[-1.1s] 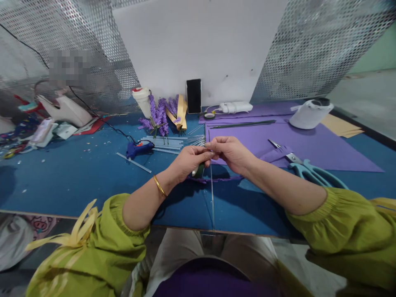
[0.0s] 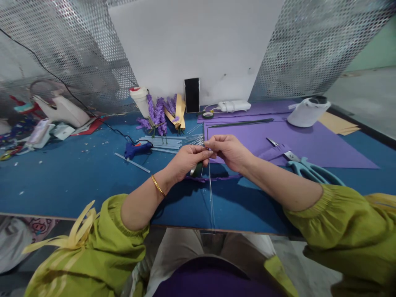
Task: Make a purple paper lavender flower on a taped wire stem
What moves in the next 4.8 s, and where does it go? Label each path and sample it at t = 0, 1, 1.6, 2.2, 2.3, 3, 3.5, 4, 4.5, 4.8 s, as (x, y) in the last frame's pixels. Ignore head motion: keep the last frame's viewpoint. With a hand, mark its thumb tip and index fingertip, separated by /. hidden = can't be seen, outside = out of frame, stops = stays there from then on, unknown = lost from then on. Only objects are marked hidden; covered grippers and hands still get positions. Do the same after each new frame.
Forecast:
right hand: (202, 143)/(213, 149) (201, 145)/(212, 151) (205, 136)/(203, 145) (201, 144)/(214, 150) (201, 144)/(216, 150) (205, 142)/(206, 148) (200, 144)/(216, 150) (205, 142)/(202, 146) (201, 145)/(213, 150) (199, 146)/(216, 151)

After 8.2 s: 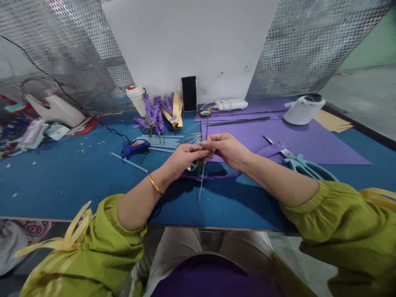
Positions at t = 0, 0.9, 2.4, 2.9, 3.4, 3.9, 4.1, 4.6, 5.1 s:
right hand: (199, 143)/(209, 150) (200, 145)/(208, 150) (198, 142)/(210, 149) (200, 143)/(207, 149) (198, 143)/(212, 150) (201, 141)/(199, 145) (200, 142)/(208, 150) (196, 143)/(212, 150) (201, 141)/(208, 149)

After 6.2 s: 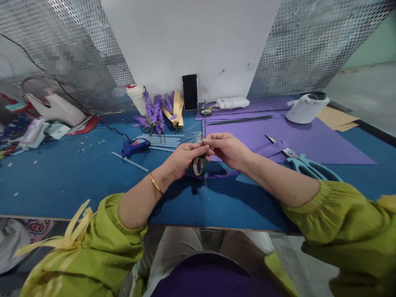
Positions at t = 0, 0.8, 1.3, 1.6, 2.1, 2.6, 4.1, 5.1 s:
thin wire stem bundle: (205, 144) (207, 144) (206, 143) (206, 143) (204, 143) (209, 142) (211, 137) (209, 137)
left hand: (212, 146)/(212, 154) (215, 150)/(213, 157) (213, 147)/(213, 155) (215, 150)/(214, 156) (211, 145)/(211, 152) (207, 161)/(212, 150) (214, 148)/(211, 153) (214, 147)/(213, 153)
right hand: (201, 141)/(208, 148) (199, 141)/(213, 147) (201, 141)/(206, 148) (199, 141)/(212, 149) (201, 140)/(203, 146) (204, 136)/(213, 143) (205, 134)/(214, 141) (200, 139)/(216, 146)

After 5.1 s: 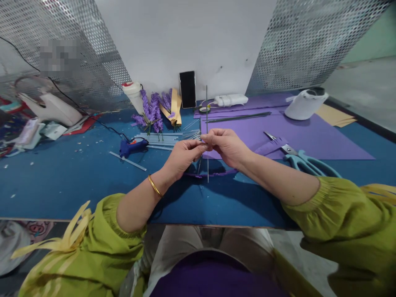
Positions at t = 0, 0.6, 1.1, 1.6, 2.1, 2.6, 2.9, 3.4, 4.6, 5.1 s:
thin wire stem bundle: (207, 135) (206, 134) (209, 138) (211, 139) (210, 140) (213, 143) (212, 142) (215, 144) (210, 140) (210, 137)
left hand: (212, 145)/(211, 151) (209, 144)/(210, 150) (212, 145)/(212, 154) (213, 148)/(214, 157) (214, 148)/(215, 158) (216, 150)/(217, 162) (215, 148)/(216, 161) (218, 151)/(216, 164) (213, 146)/(211, 158) (208, 140)/(210, 151)
right hand: (198, 137)/(215, 144) (205, 131)/(201, 135) (201, 135)/(212, 143) (211, 126)/(215, 128) (209, 124)/(214, 134) (213, 119)/(217, 128) (224, 108)/(219, 114) (228, 106)/(225, 109) (220, 111)/(217, 123) (206, 130)/(208, 138)

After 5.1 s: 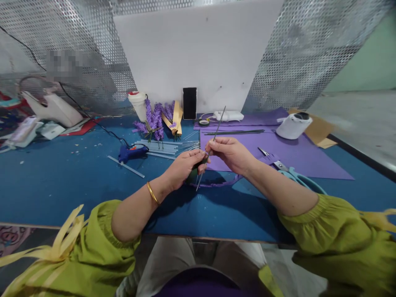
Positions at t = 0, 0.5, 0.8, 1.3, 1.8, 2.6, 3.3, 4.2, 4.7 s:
thin wire stem bundle: (210, 149) (214, 146) (215, 146) (216, 144) (216, 142) (216, 142) (212, 140) (213, 136) (208, 134)
green floral tape roll: (192, 175) (195, 174) (195, 175) (206, 170) (201, 174) (198, 175) stops
left hand: (208, 151)/(209, 162) (213, 158)/(211, 165) (213, 160)/(211, 164) (209, 165)/(210, 166) (201, 165)/(208, 167) (213, 160)/(212, 164) stops
right hand: (207, 143)/(208, 150) (208, 143)/(212, 150) (212, 140)/(213, 147) (212, 139)/(215, 148) (211, 140)/(215, 149) (209, 139)/(215, 149) (202, 147)/(216, 155) (202, 148)/(212, 155) (204, 150)/(210, 157)

